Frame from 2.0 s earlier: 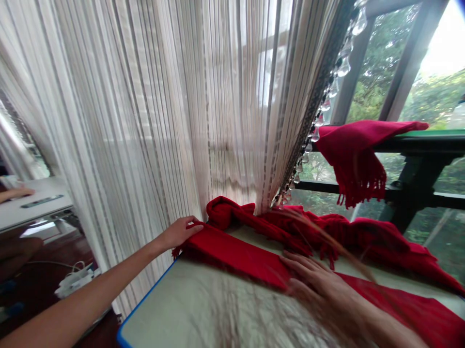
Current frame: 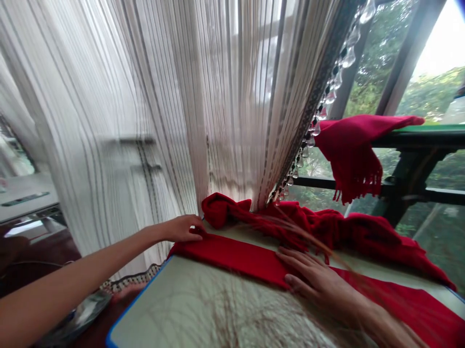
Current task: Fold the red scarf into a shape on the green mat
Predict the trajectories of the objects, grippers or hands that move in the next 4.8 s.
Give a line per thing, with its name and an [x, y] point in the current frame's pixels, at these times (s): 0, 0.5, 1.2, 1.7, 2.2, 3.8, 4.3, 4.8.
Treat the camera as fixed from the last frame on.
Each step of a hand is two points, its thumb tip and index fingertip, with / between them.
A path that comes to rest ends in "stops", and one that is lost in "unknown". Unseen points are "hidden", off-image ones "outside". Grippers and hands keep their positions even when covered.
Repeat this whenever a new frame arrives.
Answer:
left hand: [203, 240]/[206, 237] [202, 240]/[206, 236] [203, 235]/[209, 226] [188, 254]/[194, 255] [190, 243]/[195, 241] [205, 253]/[211, 252] [194, 249]/[203, 248] [192, 242]/[200, 234]

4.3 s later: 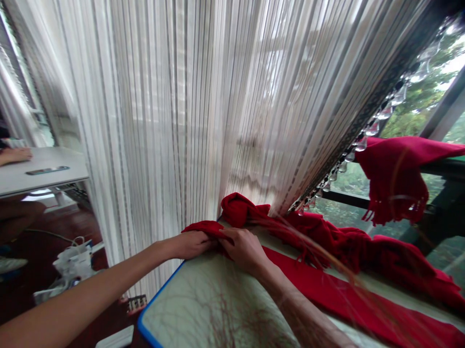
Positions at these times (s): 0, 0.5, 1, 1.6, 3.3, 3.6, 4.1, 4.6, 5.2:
long folded red scarf: [309, 281] [308, 279] [308, 278] [319, 283] [320, 282] [329, 285] [329, 283] [330, 285] [322, 280]
left hand: [217, 244]/[224, 245] [213, 236]/[220, 230] [210, 238]/[220, 233] [216, 246]/[222, 241] unknown
right hand: [222, 239]/[218, 237] [232, 244]/[224, 228] [241, 258]/[227, 235] [271, 275]/[251, 248] [277, 251]/[271, 242] [264, 241]/[267, 243] [263, 238]/[268, 247] unknown

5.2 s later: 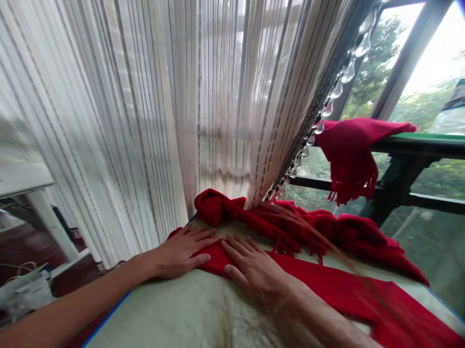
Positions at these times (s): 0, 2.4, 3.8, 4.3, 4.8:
long folded red scarf: [291, 270] [275, 263] [272, 267] [266, 267] [279, 271]
left hand: [211, 260]/[222, 239] [423, 342]/[416, 301] [267, 272]/[270, 245] [240, 230]/[247, 234] [296, 243]/[303, 248]

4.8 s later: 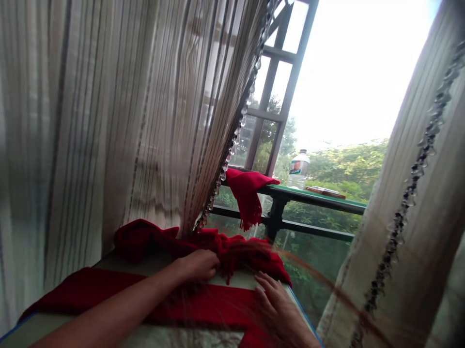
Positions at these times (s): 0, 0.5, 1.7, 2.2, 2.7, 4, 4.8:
left hand: [213, 271]/[219, 275] [185, 266]/[194, 273] [61, 267]/[79, 265] [177, 275]/[179, 281] [177, 279]/[178, 280] [177, 288]/[183, 283] [177, 289]/[183, 284]

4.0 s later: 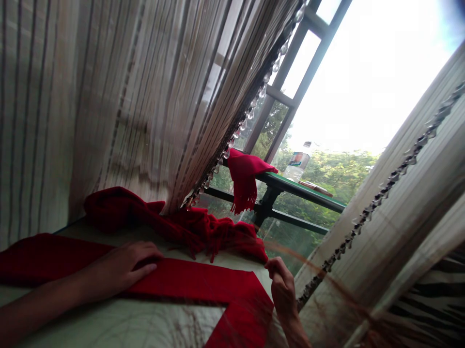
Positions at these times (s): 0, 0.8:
right hand: [272, 271]/[268, 272] [269, 263]/[266, 261]

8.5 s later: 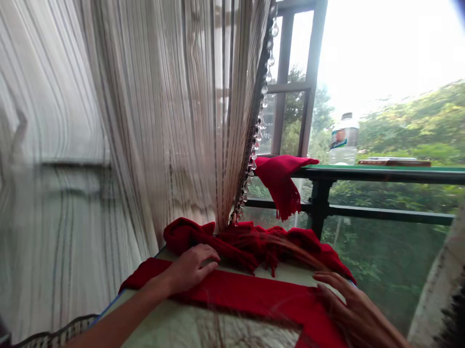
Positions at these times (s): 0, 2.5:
left hand: [217, 263]/[220, 259] [226, 293]/[232, 272]

